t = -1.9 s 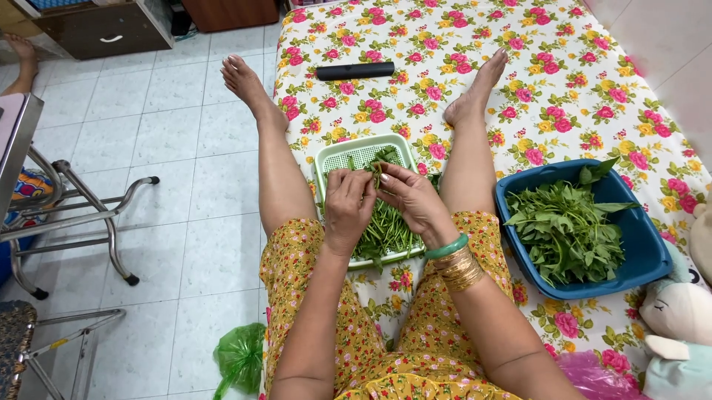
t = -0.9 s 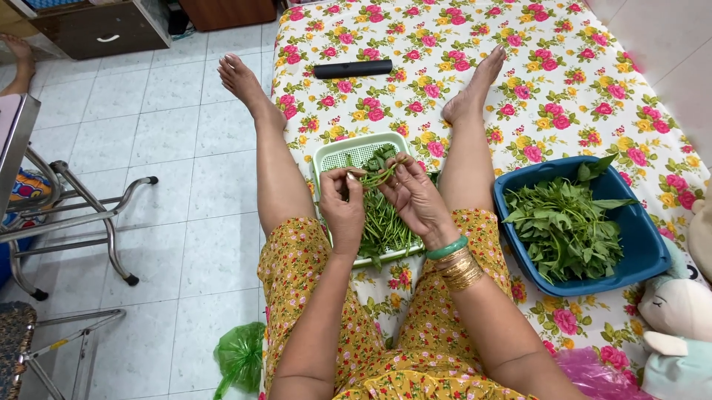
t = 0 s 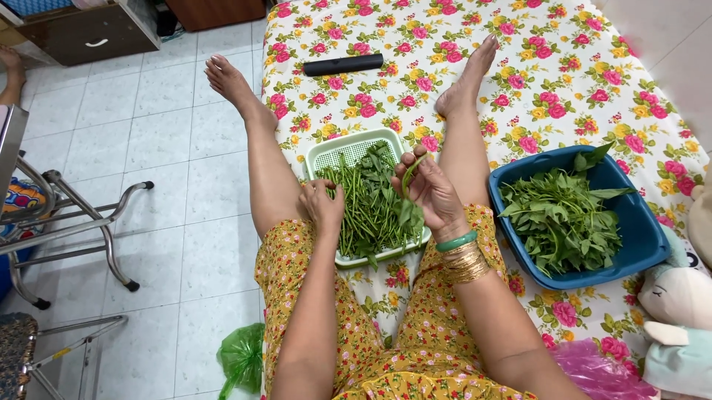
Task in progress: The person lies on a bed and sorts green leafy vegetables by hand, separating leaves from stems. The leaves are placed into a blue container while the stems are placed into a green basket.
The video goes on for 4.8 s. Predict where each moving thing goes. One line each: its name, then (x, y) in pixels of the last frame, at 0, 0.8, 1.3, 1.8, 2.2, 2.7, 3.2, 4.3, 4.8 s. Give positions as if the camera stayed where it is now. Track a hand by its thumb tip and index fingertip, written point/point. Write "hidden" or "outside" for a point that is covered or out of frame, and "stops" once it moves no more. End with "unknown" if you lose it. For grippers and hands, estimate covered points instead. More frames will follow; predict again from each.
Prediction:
green water spinach sprig: (409, 172) (418, 237) (443, 213) hidden hidden hidden hidden hidden hidden
leafy water spinach stalk: (428, 178) (428, 178) (428, 178) (428, 178) (428, 178) (416, 180) (398, 176) (388, 177) (387, 181)
left hand: (339, 189)/(333, 186) (341, 193)/(340, 187) (339, 192)/(339, 186) (343, 192)/(340, 191) (344, 195)/(340, 195) (354, 189)/(350, 195) (392, 196)/(396, 189) (380, 188)/(380, 181) (378, 188)/(380, 187)
right hand: (420, 160)/(417, 149) (420, 253)/(417, 233) (448, 223)/(448, 216) (547, 204)/(580, 188) (417, 197)/(420, 196) (417, 189)/(417, 183) (395, 181)/(395, 176) stops

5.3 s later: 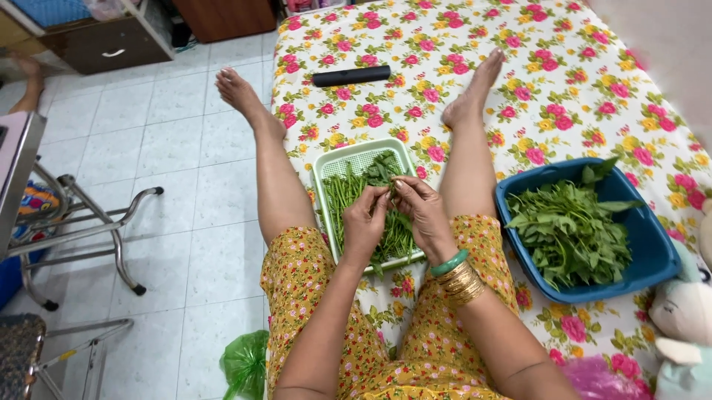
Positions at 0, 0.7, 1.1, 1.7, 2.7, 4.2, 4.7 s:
leafy water spinach stalk: (392, 189) (394, 187) (399, 189) (424, 169) (400, 181) (404, 180) (425, 166)
left hand: (387, 193)/(391, 193) (388, 193)/(391, 192) (389, 199)/(391, 197) (351, 187)/(344, 176) (391, 192)/(395, 185) (388, 191)/(389, 185) (365, 195)/(366, 187)
right hand: (397, 182)/(394, 176) (402, 186)/(400, 170) (414, 178)/(413, 170) (444, 162)/(442, 156) (412, 181)/(401, 173) (421, 169)/(405, 162) (458, 154)/(448, 142)

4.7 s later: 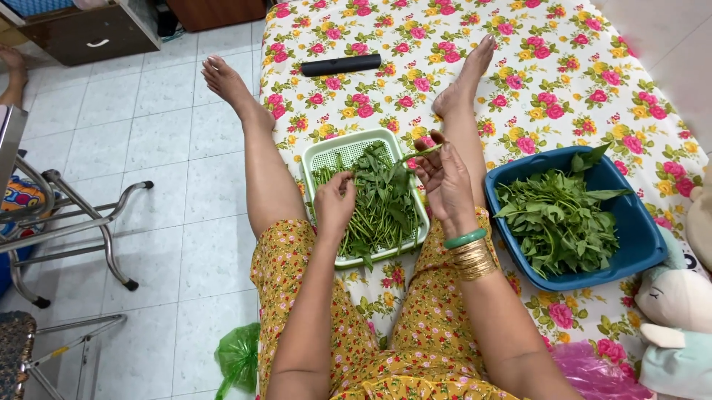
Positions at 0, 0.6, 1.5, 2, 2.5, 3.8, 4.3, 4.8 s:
leafy water spinach stalk: (412, 158) (407, 172) (383, 170) (378, 176) (388, 170) (405, 173) (393, 180) (386, 179)
left hand: (353, 187)/(354, 179) (353, 189)/(352, 177) (371, 177)/(375, 167) (374, 177)/(372, 173) (377, 178)/(380, 173) (341, 177)/(344, 169) (388, 188)/(388, 182) (368, 180)/(370, 175)
right hand: (445, 146)/(435, 133) (416, 157)/(416, 145) (385, 177)/(383, 167) (377, 184)/(378, 168) (396, 174)/(394, 158) (412, 167)/(413, 150) (391, 174)/(392, 158) (391, 184)/(391, 179)

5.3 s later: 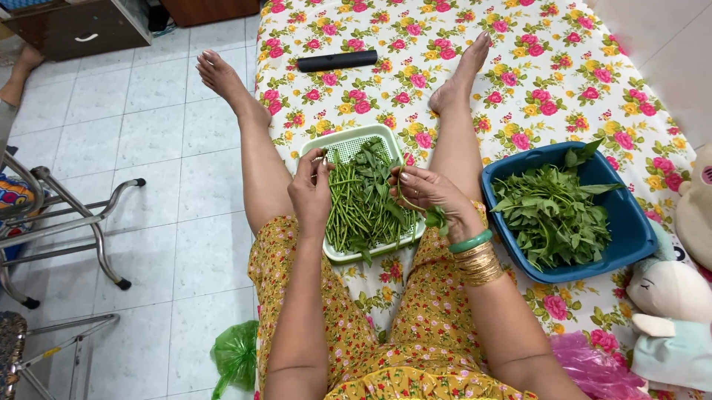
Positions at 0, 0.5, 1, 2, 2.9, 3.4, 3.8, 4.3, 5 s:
leafy water spinach stalk: (412, 203) (387, 178) (384, 172) (391, 174) (407, 193) (385, 171) (385, 172) (382, 174) (389, 186)
left hand: (323, 165)/(323, 150) (362, 175)/(362, 157) (372, 177)/(379, 163) (386, 183)/(387, 169) (338, 178)/(329, 167) (376, 177)/(376, 164) (378, 177)/(378, 169) (376, 178)/(375, 170) (372, 179)/(377, 162)
right hand: (400, 176)/(393, 171) (392, 179)/(393, 162) (389, 179)/(389, 163) (399, 171)/(401, 151) (403, 167)/(403, 153) (398, 168)/(389, 162) (401, 168)/(388, 166) (399, 170)/(383, 170) (393, 171)/(394, 155)

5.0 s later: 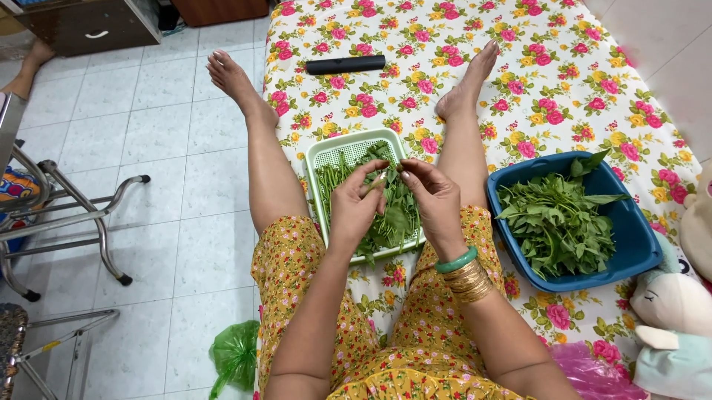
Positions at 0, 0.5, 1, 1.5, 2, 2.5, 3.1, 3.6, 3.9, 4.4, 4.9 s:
leafy water spinach stalk: (396, 189) (390, 177) (390, 182) (396, 188) (409, 181) (415, 196) (396, 184) (389, 182) (393, 179) (430, 188) (587, 200)
left hand: (380, 181)/(386, 165) (377, 182)/(383, 169) (381, 178)/(386, 173) (386, 181)/(392, 174) (353, 174)/(355, 171) (368, 173)/(372, 167) (378, 184)/(389, 170) (379, 179)/(383, 168) (384, 180)/(387, 171) (371, 173)/(374, 163) (344, 178)/(321, 158)
right hand: (401, 174)/(402, 158) (401, 177)/(396, 171) (389, 185)/(394, 163) (402, 177)/(408, 162) (411, 169)/(411, 153) (403, 178)/(398, 162) (395, 182)/(400, 151) (390, 184)/(396, 156) (398, 176)/(404, 155) (429, 160)/(436, 143) (576, 192)/(600, 182)

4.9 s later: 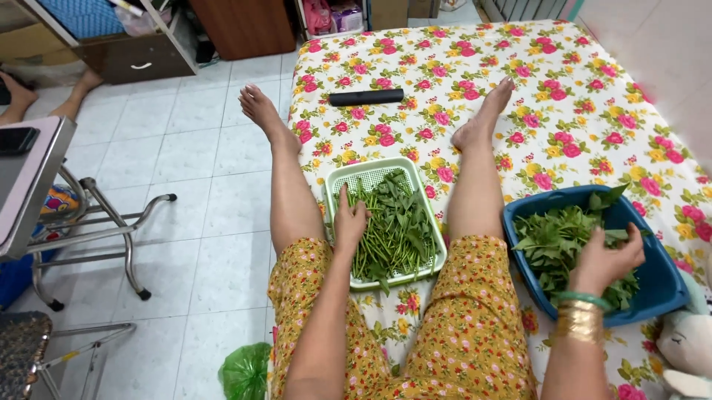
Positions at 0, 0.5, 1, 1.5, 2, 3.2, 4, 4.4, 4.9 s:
leafy water spinach stalk: hidden (368, 194) (389, 183) (391, 187) (391, 187) (388, 195) (380, 207) (384, 224) (415, 225)
left hand: (362, 204)/(341, 185) (358, 198)/(333, 171) (385, 192)/(378, 172) (386, 194)/(388, 189) (388, 195)/(390, 189) (386, 199)/(387, 196) (372, 201)/(372, 199) (359, 204)/(358, 202) (343, 204)/(343, 202)
right hand: (594, 227)/(619, 218) (375, 192)/(369, 185) (397, 189)/(396, 181) (399, 191)/(396, 186) (399, 192)/(397, 188) (397, 198)/(393, 189) (391, 215)/(387, 211) (390, 237)/(385, 238) (429, 220)/(425, 216)

